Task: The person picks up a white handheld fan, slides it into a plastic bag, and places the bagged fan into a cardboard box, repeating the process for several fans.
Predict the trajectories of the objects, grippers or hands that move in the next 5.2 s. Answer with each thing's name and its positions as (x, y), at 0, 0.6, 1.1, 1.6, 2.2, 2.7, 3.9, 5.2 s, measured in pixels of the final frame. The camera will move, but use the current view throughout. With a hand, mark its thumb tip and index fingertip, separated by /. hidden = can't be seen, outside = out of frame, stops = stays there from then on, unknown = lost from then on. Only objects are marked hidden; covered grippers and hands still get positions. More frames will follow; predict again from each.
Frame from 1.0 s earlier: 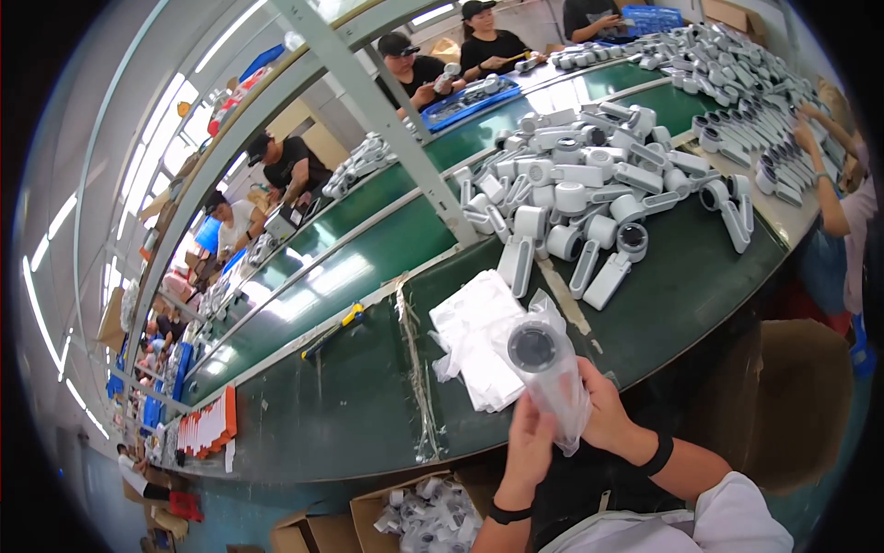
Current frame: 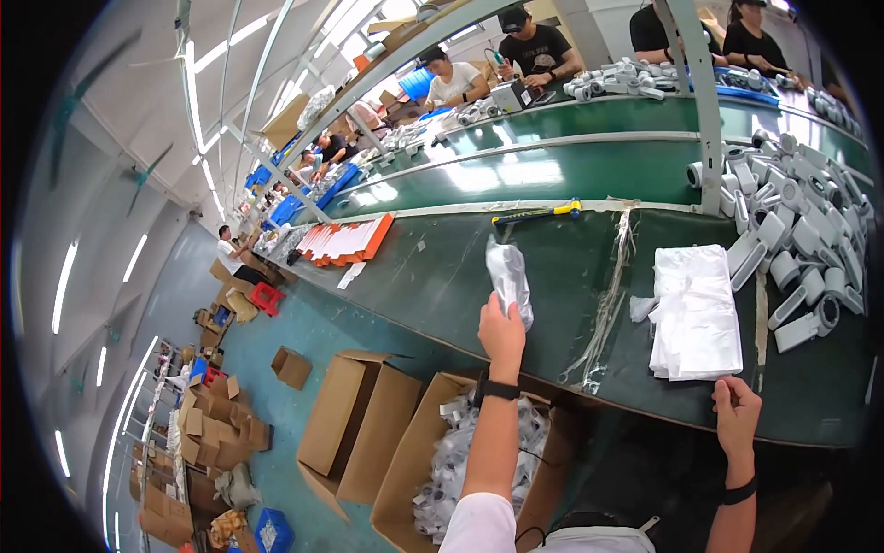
white handheld fan: (808, 325) (808, 325) (806, 327) (813, 339) (808, 381) (768, 377) (748, 341) (718, 388)
left hand: (513, 303)/(493, 291) (594, 339)/(587, 329) (595, 338)/(592, 333) (685, 365)/(688, 350) (700, 335)/(700, 333) (710, 348)/(710, 343) (685, 345)/(681, 324) (691, 352)/(690, 345)
right hand: (720, 381)/(717, 386) (726, 390)/(724, 386) (793, 327)/(809, 326) (799, 364)/(817, 337) (787, 392)/(792, 375) (736, 398)/(750, 379) (719, 362)/(731, 350) (720, 410)/(727, 364)

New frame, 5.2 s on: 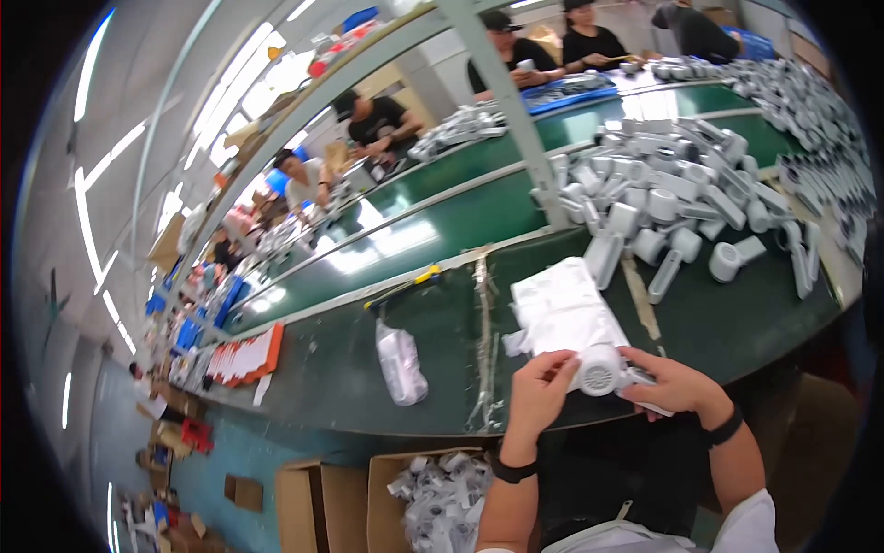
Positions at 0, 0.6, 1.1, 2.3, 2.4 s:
white handheld fan: (617, 377) (634, 349) (629, 365) (375, 377) (377, 372)
translucent plastic bag: (572, 318) (622, 336) (624, 360) (374, 373) (376, 368)
left hand: (574, 361)/(572, 355) (630, 402)/(632, 393) (618, 402)/(615, 367) (381, 392)/(367, 391) (380, 391)/(367, 390)
right hand: (627, 395)/(619, 352) (633, 362)/(645, 319) (626, 378)/(629, 357) (625, 388)/(627, 384) (625, 389)/(627, 384)

